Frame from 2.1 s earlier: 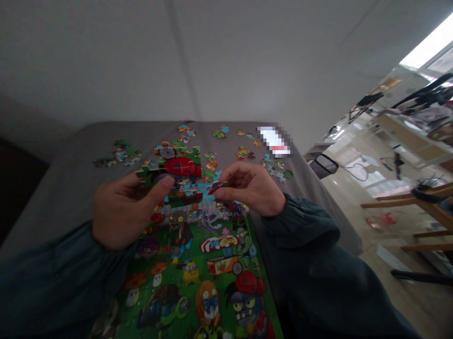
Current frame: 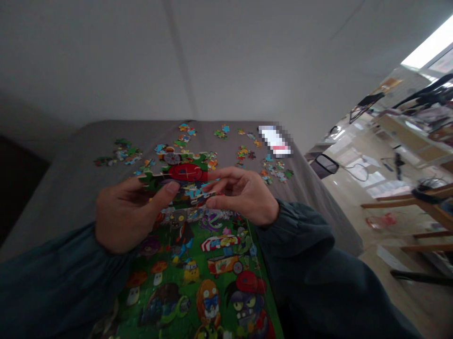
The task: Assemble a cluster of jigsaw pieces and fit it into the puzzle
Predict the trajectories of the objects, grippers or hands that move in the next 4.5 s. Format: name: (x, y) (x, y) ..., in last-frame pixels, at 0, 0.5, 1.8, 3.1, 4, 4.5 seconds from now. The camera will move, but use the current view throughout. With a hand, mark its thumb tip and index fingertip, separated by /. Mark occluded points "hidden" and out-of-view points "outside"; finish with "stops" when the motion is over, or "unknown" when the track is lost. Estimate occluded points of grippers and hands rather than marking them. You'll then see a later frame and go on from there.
jigsaw cluster with red cap picture: (181, 173) (177, 172) (184, 179) (184, 180) (185, 181) (188, 184)
single dark red jigsaw piece: (204, 198) (213, 187) (204, 194) (205, 193) (204, 194) (206, 198)
left hand: (174, 182)/(172, 182) (167, 181)/(168, 179) (175, 186)/(174, 189) (176, 186)/(171, 188) (179, 183)/(172, 193) (180, 184)/(173, 193)
right hand: (205, 209)/(206, 181) (212, 194)/(213, 185) (198, 211)/(209, 198) (199, 205)/(204, 192) (197, 208)/(202, 191) (190, 215)/(192, 194)

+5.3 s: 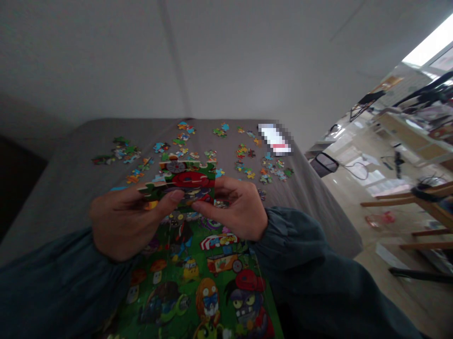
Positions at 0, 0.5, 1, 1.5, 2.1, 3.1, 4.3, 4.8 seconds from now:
jigsaw cluster with red cap picture: (185, 181) (183, 188) (184, 186) (185, 181) (185, 182) (187, 184) (196, 194) (199, 195)
right hand: (190, 209)/(191, 192) (189, 212)/(186, 197) (191, 210)/(188, 196) (194, 205)/(191, 192) (194, 206)/(189, 196) (193, 208)/(194, 193) (202, 198)/(203, 201) (204, 197)/(206, 199)

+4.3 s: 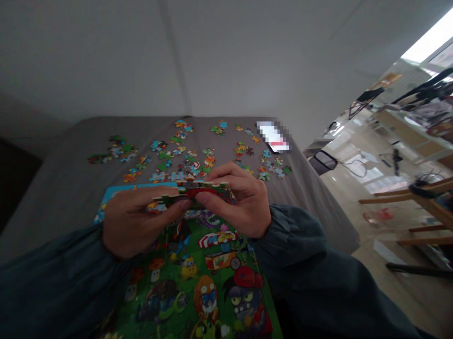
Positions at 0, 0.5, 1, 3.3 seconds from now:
jigsaw cluster with red cap picture: (193, 192) (195, 193) (195, 196) outside
left hand: (184, 195)/(184, 198) (190, 207)/(186, 197) (180, 194)/(191, 186) outside
right hand: (198, 196)/(199, 199) (201, 195)/(202, 197) (199, 201)/(201, 198) outside

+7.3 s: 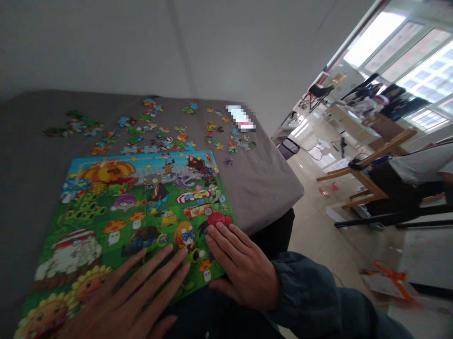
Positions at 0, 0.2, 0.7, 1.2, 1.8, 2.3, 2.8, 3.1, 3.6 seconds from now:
left hand: (171, 308)/(189, 272) (208, 299)/(206, 247) (213, 288)/(206, 241) (199, 297)/(201, 250) (192, 300)/(202, 258) unknown
right hand: (205, 295)/(204, 241) (207, 290)/(205, 240) (206, 291)/(205, 239) (214, 289)/(209, 242) (225, 268)/(212, 252) (225, 280)/(222, 256) (222, 158)/(210, 152) (217, 113)/(212, 111) (224, 130)/(218, 129)

